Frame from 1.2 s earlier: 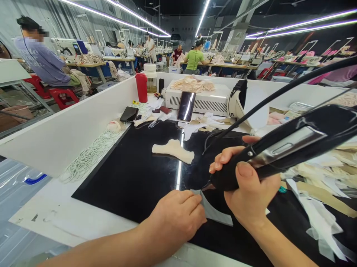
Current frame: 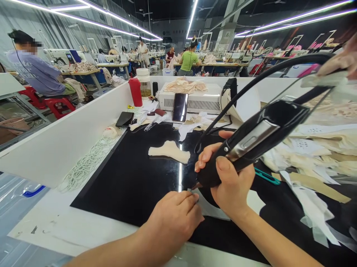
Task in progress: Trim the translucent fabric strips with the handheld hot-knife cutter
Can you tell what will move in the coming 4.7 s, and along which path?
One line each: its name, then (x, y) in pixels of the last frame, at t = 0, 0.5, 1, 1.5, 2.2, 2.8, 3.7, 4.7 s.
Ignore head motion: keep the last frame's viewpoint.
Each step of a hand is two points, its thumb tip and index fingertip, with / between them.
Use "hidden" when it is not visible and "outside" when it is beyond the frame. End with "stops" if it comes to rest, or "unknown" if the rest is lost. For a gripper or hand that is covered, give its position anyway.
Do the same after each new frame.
black handheld hot-knife cutter: (251, 144) (251, 136) (336, 169) (340, 175) (349, 177) (305, 170) (242, 160) (251, 174)
translucent fabric strip: (205, 205) (205, 205) (205, 205) (205, 205) (205, 205) (197, 206) (181, 214) (176, 223)
left hand: (206, 215)/(200, 211) (216, 234)/(202, 212) (215, 236)/(205, 210) (213, 233)/(205, 210) (211, 232)/(205, 209) (192, 219)/(194, 196) (174, 212)/(175, 213) (171, 229)/(176, 223)
right hand: (214, 155)/(220, 137) (210, 154)/(216, 147) (285, 179)/(297, 149) (282, 185)/(296, 155) (286, 187)/(295, 161) (257, 186)/(267, 156) (194, 184)/(209, 157) (204, 199)/(216, 165)

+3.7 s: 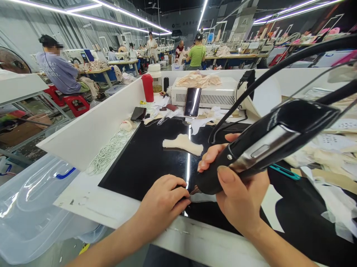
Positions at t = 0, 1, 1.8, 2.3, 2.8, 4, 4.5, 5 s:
black handheld hot-knife cutter: (262, 148) (270, 161) (261, 158) (258, 158) (262, 170) (273, 155) (271, 174) (275, 172)
translucent fabric strip: (196, 197) (192, 204) (192, 204) (192, 204) (192, 204) (208, 198) (211, 201) (211, 201)
left hand: (188, 198)/(189, 199) (186, 211)/(190, 207) (186, 214)/(191, 207) (186, 214)/(191, 207) (182, 208)/(185, 205) (205, 212)/(219, 189) (210, 219)/(219, 187) (210, 216)/(225, 196)
right hand: (216, 164)/(228, 143) (225, 177)/(237, 150) (219, 175)/(228, 148) (216, 173)/(225, 149) (222, 185)/(233, 156) (238, 157)/(264, 135) (260, 173)/(276, 148) (264, 176)/(277, 149)

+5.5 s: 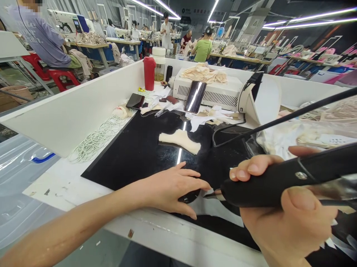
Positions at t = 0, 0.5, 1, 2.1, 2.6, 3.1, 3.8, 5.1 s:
black handheld hot-knife cutter: (298, 181) (297, 194) (299, 199) (297, 179) (296, 184) (298, 178) (296, 207) outside
translucent fabric strip: (208, 205) (208, 205) (208, 205) (208, 205) (208, 205) (208, 205) (208, 205) (203, 187)
left hand: (198, 219)/(214, 193) (199, 220)/(213, 191) (195, 212)/(212, 190) (200, 220)/(216, 193) (201, 223)/(215, 195) (201, 220)/(214, 194) (200, 227)/(218, 193) (198, 189)/(203, 178)
right hand: (283, 182)/(296, 152) (288, 196)/(297, 162) (299, 201)/(304, 167) (281, 177)/(295, 152) (286, 183)/(298, 154) (274, 174)/(293, 154) (314, 230)/(302, 173) (293, 167)/(305, 145)

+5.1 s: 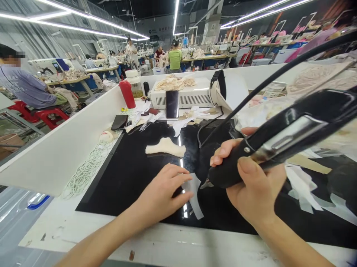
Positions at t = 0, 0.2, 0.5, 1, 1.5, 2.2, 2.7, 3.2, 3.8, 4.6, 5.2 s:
black handheld hot-knife cutter: (282, 139) (268, 142) (266, 141) (267, 143) (274, 154) (280, 171) (291, 173) (282, 160) (291, 143) (286, 161) (288, 158)
translucent fabric strip: (192, 190) (193, 192) (193, 195) (193, 195) (193, 195) (193, 195) (200, 192) (199, 192) (200, 193) (202, 193) (203, 194)
left hand: (191, 193)/(194, 181) (200, 214)/(201, 188) (201, 219)/(201, 187) (201, 219)/(201, 189) (202, 220)/(201, 188) (200, 221)/(203, 188) (197, 210)/(201, 200) (192, 198)/(197, 196) (193, 203)/(198, 208) (194, 207)/(202, 204) (195, 213)/(204, 208)
right hand: (235, 156)/(245, 134) (226, 157)/(233, 139) (225, 156)/(234, 136) (223, 157)/(233, 137) (229, 172)/(238, 146) (242, 187)/(244, 157) (269, 191)/(268, 152) (247, 176)/(253, 146) (250, 155)/(257, 139) (243, 180)/(250, 150) (246, 173)/(253, 145)

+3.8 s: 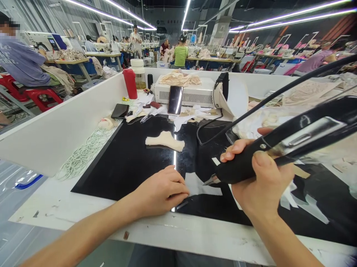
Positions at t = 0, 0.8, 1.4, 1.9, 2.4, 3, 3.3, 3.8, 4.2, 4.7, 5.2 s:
black handheld hot-knife cutter: (287, 141) (282, 156) (284, 153) (274, 158) (273, 161) (274, 162) (272, 158) (268, 170) (296, 154) (308, 160) (329, 158)
translucent fabric strip: (194, 185) (196, 185) (197, 186) (196, 186) (196, 186) (196, 186) (196, 186) (196, 186) (197, 190) (200, 190) (200, 189)
left hand: (187, 193)/(190, 198) (187, 197)/(194, 195) (187, 202)/(197, 198) (188, 208)/(198, 198) (190, 214)/(199, 200) (190, 216)/(200, 202) (190, 218)/(199, 202) (191, 220)/(198, 202) (195, 221)/(198, 204) (197, 222)/(203, 202) (194, 221)/(203, 202)
right hand: (250, 149)/(256, 136) (242, 170)/(249, 146) (245, 164)/(253, 141) (234, 172)/(240, 149) (240, 174)/(247, 148) (234, 174)/(243, 149) (232, 172)/(242, 148) (230, 182)/(236, 157) (267, 160)/(277, 141) (260, 163)/(272, 147) (277, 163)/(291, 144)

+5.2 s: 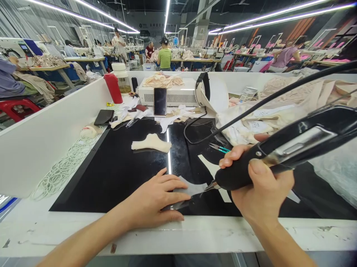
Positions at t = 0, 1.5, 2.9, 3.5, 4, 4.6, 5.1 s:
black handheld hot-knife cutter: (287, 147) (253, 124) stops
translucent fabric strip: (189, 188) (173, 183) (156, 143) hidden hidden hidden hidden
translucent fabric strip: hidden hidden hidden (216, 174) (217, 177) (227, 154) (253, 153)
left hand: (185, 221)/(192, 201) (168, 173)/(167, 176) (162, 154)/(166, 151) (209, 193)/(211, 191) (213, 195)/(215, 190) stops
right hand: (245, 156)/(256, 137) (181, 175)/(178, 178) (206, 184)/(203, 184) (224, 188)/(217, 193) (225, 188)/(218, 192) (229, 141)/(226, 148) (291, 140)/(277, 146)

